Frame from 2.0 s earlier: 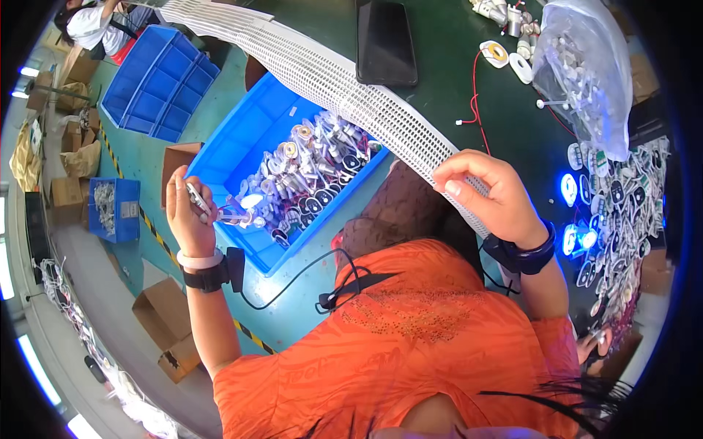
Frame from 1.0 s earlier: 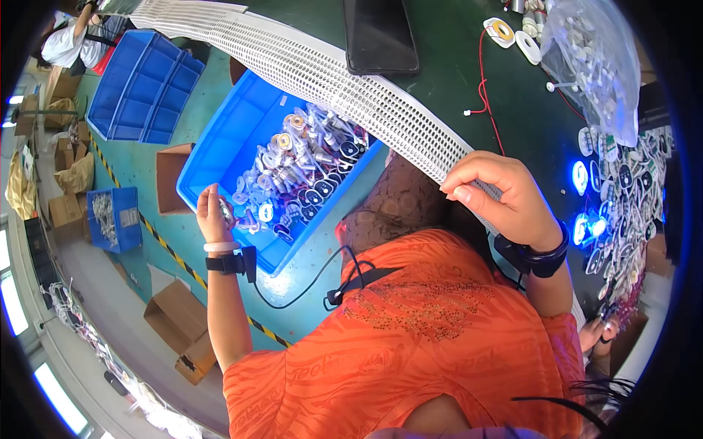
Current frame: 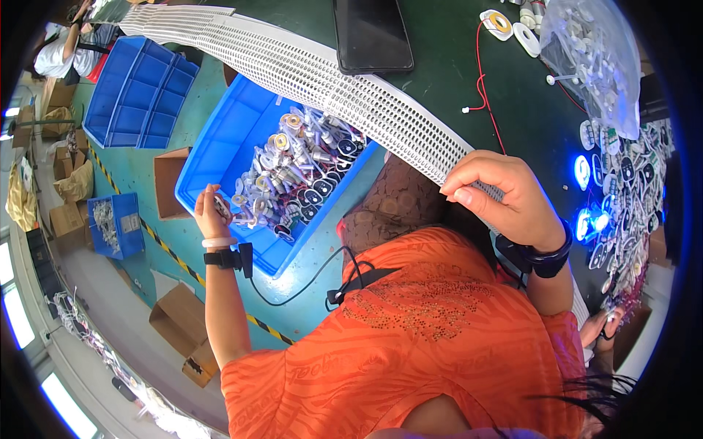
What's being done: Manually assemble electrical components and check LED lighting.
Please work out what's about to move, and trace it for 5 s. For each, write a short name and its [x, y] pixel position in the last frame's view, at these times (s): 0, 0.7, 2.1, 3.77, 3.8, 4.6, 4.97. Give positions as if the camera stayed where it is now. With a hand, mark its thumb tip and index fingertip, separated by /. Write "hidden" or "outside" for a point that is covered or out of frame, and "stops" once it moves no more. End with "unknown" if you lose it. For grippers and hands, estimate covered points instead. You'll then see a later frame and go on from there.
wired pump assembly with panel and lit LED: [230, 210] [265, 215] hidden hidden hidden hidden hidden
black control panel wired to LED and battery: hidden hidden [578, 248] [546, 177] [545, 177] hidden hidden
grey and white pump motor: hidden hidden hidden outside outside [593, 160] [619, 165]
left hand: [207, 185]/[216, 187] [284, 229]/[283, 226] [516, 219]/[537, 199] outside outside [597, 179]/[597, 149] [569, 206]/[567, 191]

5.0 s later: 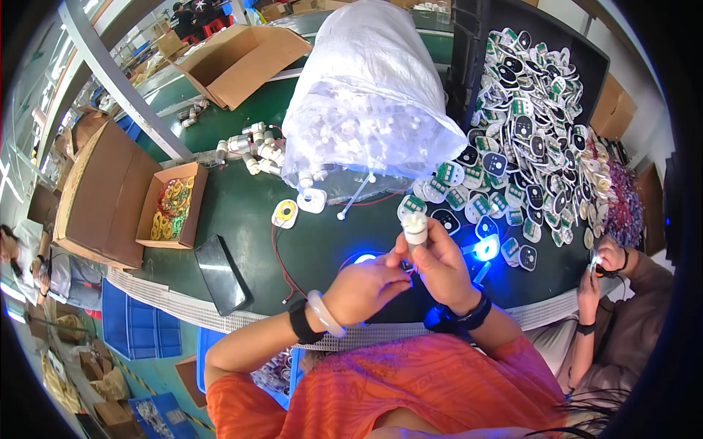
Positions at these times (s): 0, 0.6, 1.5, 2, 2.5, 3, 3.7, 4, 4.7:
grey and white pump motor: [415, 232] [413, 236] [401, 244] [396, 254] [377, 284] [377, 281] [378, 285] [382, 284] [388, 295]
clear tube with white fittings: hidden hidden [299, 218] [287, 214] [328, 263] [357, 267] [357, 271] [360, 271] [369, 284]
left hand: [405, 293]/[404, 280] [335, 165]/[334, 158] [300, 241]/[309, 227] [281, 233]/[281, 226] [326, 290]/[324, 276] [347, 294]/[348, 281] [349, 294]/[348, 284] [352, 297]/[353, 286] [357, 309]/[356, 298]
right hand: [414, 251]/[405, 222] [412, 247]/[401, 233] [397, 253]/[390, 237] [391, 268]/[386, 242] [381, 295]/[368, 272] [382, 290]/[369, 271] [384, 291]/[369, 281] [384, 299]/[371, 275] [386, 302]/[378, 295]

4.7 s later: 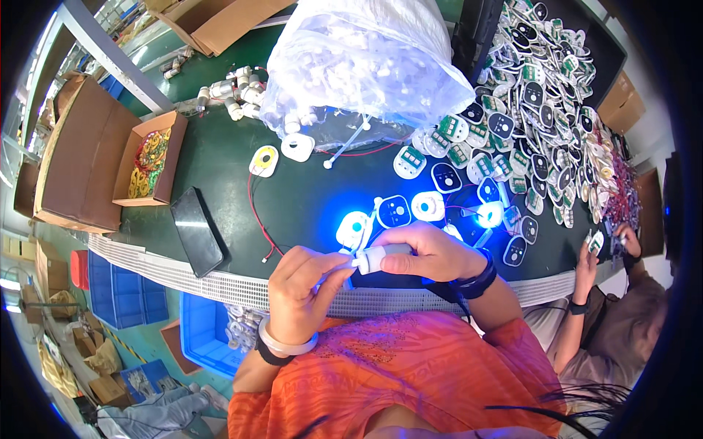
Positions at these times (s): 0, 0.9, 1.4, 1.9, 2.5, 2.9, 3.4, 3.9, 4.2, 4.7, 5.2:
black control panel wired to LED and battery: [393, 212] [393, 212] [393, 212] [351, 166] [336, 184] [363, 212] [366, 212] [358, 220] [359, 223] [362, 221] [357, 229]
grey and white pump motor: [381, 258] [379, 272] [443, 287] [478, 289] [416, 261] hidden hidden hidden hidden hidden hidden
clear tube with white fittings: [360, 244] [351, 265] [417, 276] [427, 268] [420, 288] [417, 285] [424, 293] [414, 287] [414, 278] hidden hidden
left hand: [346, 273]/[345, 260] [345, 294]/[344, 283] [374, 243]/[376, 226] [351, 180]/[345, 143] [322, 190]/[331, 176] [354, 221]/[355, 195] [354, 232]/[365, 217] [361, 239]/[362, 230] [360, 242]/[366, 229] [348, 234]/[343, 203] [343, 239]/[343, 218]
right hand: [380, 266]/[369, 257] [431, 274]/[420, 256] [490, 273]/[472, 288] [542, 265]/[533, 287] [388, 226]/[385, 220] [380, 228]/[381, 219] [379, 231]/[384, 226] [377, 240]/[378, 231] stops

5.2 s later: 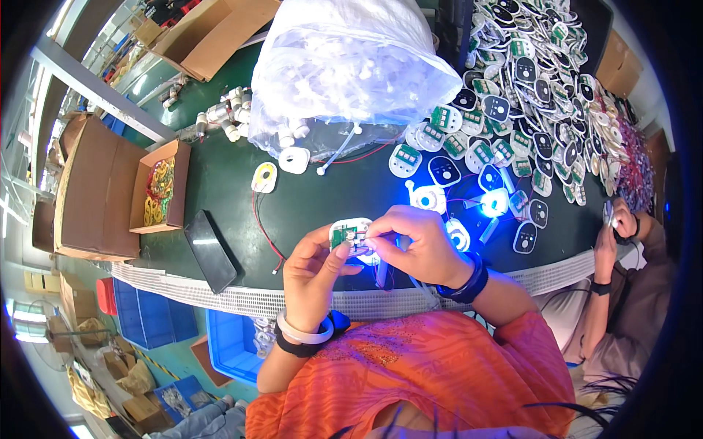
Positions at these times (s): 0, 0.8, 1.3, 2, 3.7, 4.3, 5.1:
clear tube with white fittings: hidden hidden hidden [408, 247] [393, 252] stops
left hand: [342, 246]/[341, 225] [350, 246]/[345, 226] [354, 247]/[348, 231] [352, 245]/[346, 227] [354, 239]/[354, 224] [357, 239]/[356, 224] [356, 254]/[352, 224]
right hand: [373, 245]/[373, 237] [372, 241]/[371, 233] [371, 240]/[373, 233] [371, 244]/[370, 239] [372, 248]/[359, 227] [371, 249]/[360, 228] [372, 246]/[365, 225]

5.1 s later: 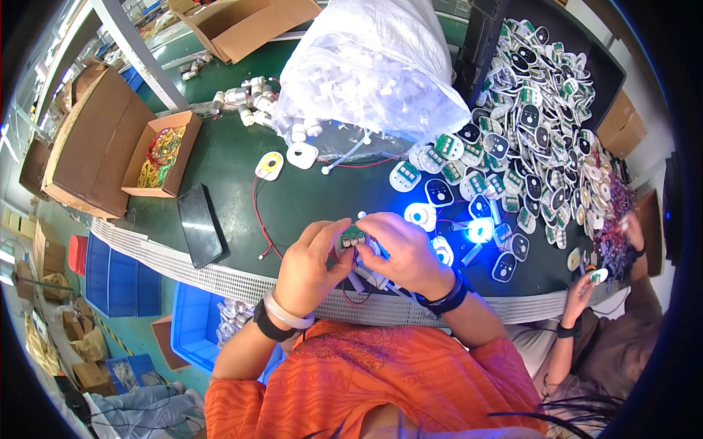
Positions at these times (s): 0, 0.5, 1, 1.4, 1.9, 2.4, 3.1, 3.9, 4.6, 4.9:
black control panel wired to LED and battery: [351, 236] [345, 238] [325, 234] [316, 226] [339, 205] [166, 361] hidden hidden hidden hidden
grey and white pump motor: hidden hidden [374, 272] [356, 256] [356, 265] [214, 363] hidden hidden hidden hidden
clear tube with white fittings: [381, 252] [381, 258] [381, 253] [382, 251] [327, 293] [233, 353] hidden hidden hidden hidden
black control panel wired to LED and battery: [503, 267] [503, 267] [503, 267] [503, 267] [503, 267] [503, 267] [503, 267] [503, 267] [500, 264] [528, 243]
left hand: [346, 253]/[349, 222] [344, 250]/[346, 228] [323, 236]/[321, 221] [310, 232]/[305, 210] [317, 205]/[313, 165] [126, 322]/[150, 309] [205, 322]/[213, 333] [243, 332]/[242, 333] [301, 315]/[308, 293] [301, 273]/[306, 253]
right hand: [363, 247]/[361, 225] [357, 251]/[355, 228] [370, 250]/[379, 236] [371, 239]/[367, 213] [341, 288]/[331, 237] [330, 300]/[316, 273] [347, 283]/[343, 284] [337, 306]/[338, 293] [493, 269]/[513, 240] [527, 247]/[519, 228]

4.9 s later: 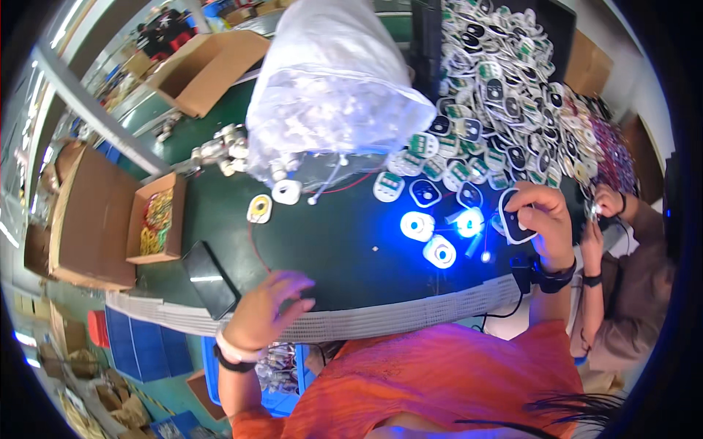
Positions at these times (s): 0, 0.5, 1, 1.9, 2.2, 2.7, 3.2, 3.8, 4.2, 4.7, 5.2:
black control panel wired to LED and battery: [516, 215] [357, 267] [375, 258] [387, 252] [400, 250] [402, 250] [399, 252] [408, 268] stops
bunch of grey and white pump motors: [233, 154] [233, 154] [222, 149] [263, 203] stops
large white sack of tubes: [333, 88] [333, 88] [333, 88] [333, 88] [333, 88] [333, 88] [333, 88] [308, 74] [313, 73] [322, 46] [299, 69]
left hand: [308, 304]/[308, 284] [267, 239]/[254, 219] [239, 158]/[234, 148] [259, 152]/[253, 150] [294, 135]/[290, 116] [290, 134]/[286, 118] [297, 113]/[295, 103] [298, 117]/[293, 105] [295, 123]/[290, 110] [283, 152]/[290, 142] [214, 122]/[201, 124]
right hand: [517, 219]/[505, 203] [363, 283]/[358, 261] [372, 269]/[374, 259] [385, 260]/[381, 250] [395, 253]/[388, 248] [396, 250]/[388, 247] [395, 250]/[380, 218] [283, 162]/[267, 134] [298, 144]/[286, 109] [325, 39]/[313, 35] [283, 154]/[266, 132]

